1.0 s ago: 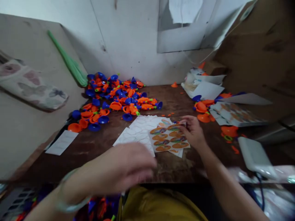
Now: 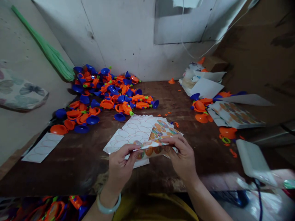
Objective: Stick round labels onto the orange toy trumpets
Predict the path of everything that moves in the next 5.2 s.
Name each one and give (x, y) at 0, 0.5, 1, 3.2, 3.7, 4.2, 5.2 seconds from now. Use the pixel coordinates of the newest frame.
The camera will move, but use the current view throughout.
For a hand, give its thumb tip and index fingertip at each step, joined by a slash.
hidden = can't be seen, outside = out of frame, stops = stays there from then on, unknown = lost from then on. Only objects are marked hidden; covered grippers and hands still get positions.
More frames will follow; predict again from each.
orange toy trumpet with blue bell: hidden hidden hidden (137, 119) (127, 138) (126, 138) (124, 139)
sheet of oval stickers: (150, 148) (143, 151) (140, 143) (138, 149) stops
oval orange sticker: hidden hidden hidden (143, 103) (132, 143) (130, 139) (127, 140)
oval cartoon sticker: hidden hidden hidden (160, 104) (157, 99) (154, 103) (154, 98)
left hand: (140, 147)/(141, 148) (136, 150)/(140, 147) (133, 142)/(137, 146) (144, 133)/(134, 118) (127, 145)/(114, 132) unknown
right hand: (166, 142)/(160, 139) (142, 145)/(142, 148) (141, 140)/(136, 142) (143, 120)/(166, 102) (139, 134)/(166, 105) (132, 139)/(160, 110) (136, 128)/(157, 105)

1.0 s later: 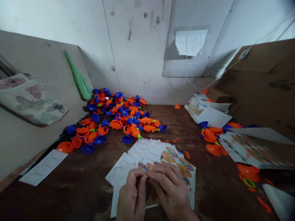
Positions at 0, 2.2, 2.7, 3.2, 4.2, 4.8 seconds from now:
orange toy trumpet with blue bell: hidden (145, 144) (137, 168) (136, 169) stops
sheet of oval stickers: (151, 178) (150, 186) stops
oval orange sticker: hidden (155, 131) (146, 179) (144, 174) (140, 173) (140, 172)
oval cartoon sticker: hidden (172, 134) (173, 134) (170, 137) (169, 131) (176, 129)
left hand: (143, 175)/(146, 180) (152, 162)/(142, 144) (137, 178)/(124, 159) unknown
right hand: (153, 175)/(148, 176) (154, 149)/(179, 135) (152, 168)/(182, 142) (144, 173)/(176, 146) (149, 160)/(172, 138) (152, 152)/(175, 136)

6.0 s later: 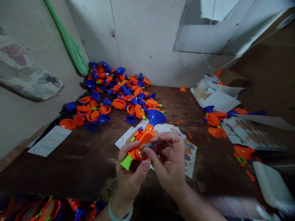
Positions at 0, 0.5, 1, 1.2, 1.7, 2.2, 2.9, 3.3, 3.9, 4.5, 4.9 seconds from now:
orange toy trumpet with blue bell: (143, 142) (143, 141) (141, 139) (139, 141) (139, 141) (96, 146) (88, 149) stops
sheet of oval stickers: (162, 162) (162, 162) (162, 162) (162, 162) (162, 162) (151, 153) (139, 144) (135, 147) (127, 145) (127, 143) (135, 141)
oval cartoon sticker: (148, 149) (149, 145) (147, 143) (143, 146) (141, 146) (96, 145) (87, 148) stops
oval orange sticker: hidden hidden hidden hidden hidden hidden (147, 158) (146, 160) (139, 148) (141, 150) hidden
oval cartoon sticker: hidden hidden hidden hidden hidden hidden (139, 151) (141, 150) (140, 143) (140, 137) (145, 115)
left hand: (146, 160)/(134, 144) (142, 153)/(135, 144) (139, 149)/(133, 143) (139, 151)/(133, 145) (137, 152)/(131, 146) (101, 149)/(91, 144) (142, 149)/(137, 142) (136, 145)/(135, 140) (127, 137)/(127, 134) (129, 139)/(128, 136) unknown
right hand: (147, 147)/(160, 139) (146, 145)/(158, 138) (145, 143)/(155, 136) (148, 138)/(156, 134) (149, 131)/(162, 122) (154, 146)/(152, 131) (154, 138)/(151, 136) (144, 144)/(142, 145) (148, 149)/(147, 138) (146, 142)/(147, 134) (135, 187)/(127, 195)

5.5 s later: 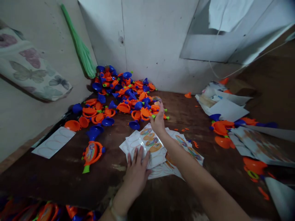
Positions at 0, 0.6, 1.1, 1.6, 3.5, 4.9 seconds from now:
orange toy trumpet with blue bell: (146, 114) (147, 155) (146, 159) (147, 156) (141, 156) (138, 154)
sheet of oval stickers: (147, 145) (151, 139) stops
oval orange sticker: hidden (165, 121) (149, 164) (150, 160) hidden hidden
oval cartoon sticker: (156, 100) (192, 116) (186, 126) (183, 123) (136, 151) (141, 158)
left hand: (143, 169)/(148, 153) (136, 155)/(135, 141) (146, 178)/(136, 160) (148, 165)/(137, 158) (145, 163)/(135, 143) (138, 161)/(132, 142)
right hand: (150, 116)/(161, 101) (167, 144)/(193, 122) (154, 156)/(186, 133) (154, 154)/(183, 132) (137, 187)/(147, 143) (144, 155)/(150, 150)

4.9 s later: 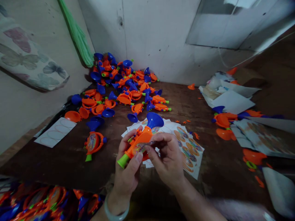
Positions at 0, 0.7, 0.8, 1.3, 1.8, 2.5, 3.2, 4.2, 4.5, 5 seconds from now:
orange toy trumpet with blue bell: (140, 144) (139, 144) (139, 145) (136, 147) (97, 145) (99, 154) stops
sheet of oval stickers: (152, 125) (152, 125) (152, 125) (152, 125) (145, 137) (156, 171) (154, 170) (154, 168) (152, 169) (163, 159)
oval cartoon sticker: (143, 147) (144, 147) (143, 147) (140, 147) (98, 143) (98, 153) stops
left hand: (140, 150)/(133, 132) (140, 150)/(132, 136) (141, 153)/(133, 138) (137, 153)/(129, 137) (99, 149)/(92, 142) (154, 143)/(153, 133) (154, 149)/(154, 139) (157, 140)/(153, 133) (160, 140)/(155, 131) (150, 123)/(152, 116)
right hand: (146, 145)/(152, 140) (149, 139)/(152, 139) (149, 137)/(152, 138) (147, 130)/(162, 114) (154, 133)/(154, 123) (161, 148)/(157, 145) (159, 152)/(154, 151) (159, 152)/(163, 138) (159, 152)/(164, 143) (167, 154)/(166, 149)

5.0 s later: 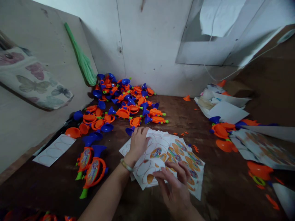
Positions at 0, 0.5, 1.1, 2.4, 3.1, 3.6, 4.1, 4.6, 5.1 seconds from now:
orange toy trumpet with blue bell: (136, 122) (142, 134) (143, 164) (142, 160) (141, 163) (143, 158) (140, 159) (136, 159) (137, 159)
oval orange sticker: (151, 178) (162, 163) (151, 162) (147, 165) (146, 166) (145, 159) hidden hidden hidden
oval cartoon sticker: hidden (177, 126) (174, 120) (169, 127) (168, 122) (159, 125) (136, 149) (139, 164) (140, 163)
left hand: (147, 137)/(149, 129) (128, 132)/(130, 135) (147, 171)/(132, 146) (143, 167)/(133, 150) (144, 169)/(134, 152) (136, 159)/(137, 147) (147, 176)/(135, 148) (133, 168)/(128, 150) (134, 170)/(129, 150)
right hand: (163, 170)/(160, 165) (167, 170)/(184, 138) (155, 153)/(179, 129) (151, 162)/(177, 140) (152, 152)/(174, 135) (155, 148)/(170, 127) (136, 201)/(142, 155) (144, 154)/(152, 152) (145, 154)/(151, 152)

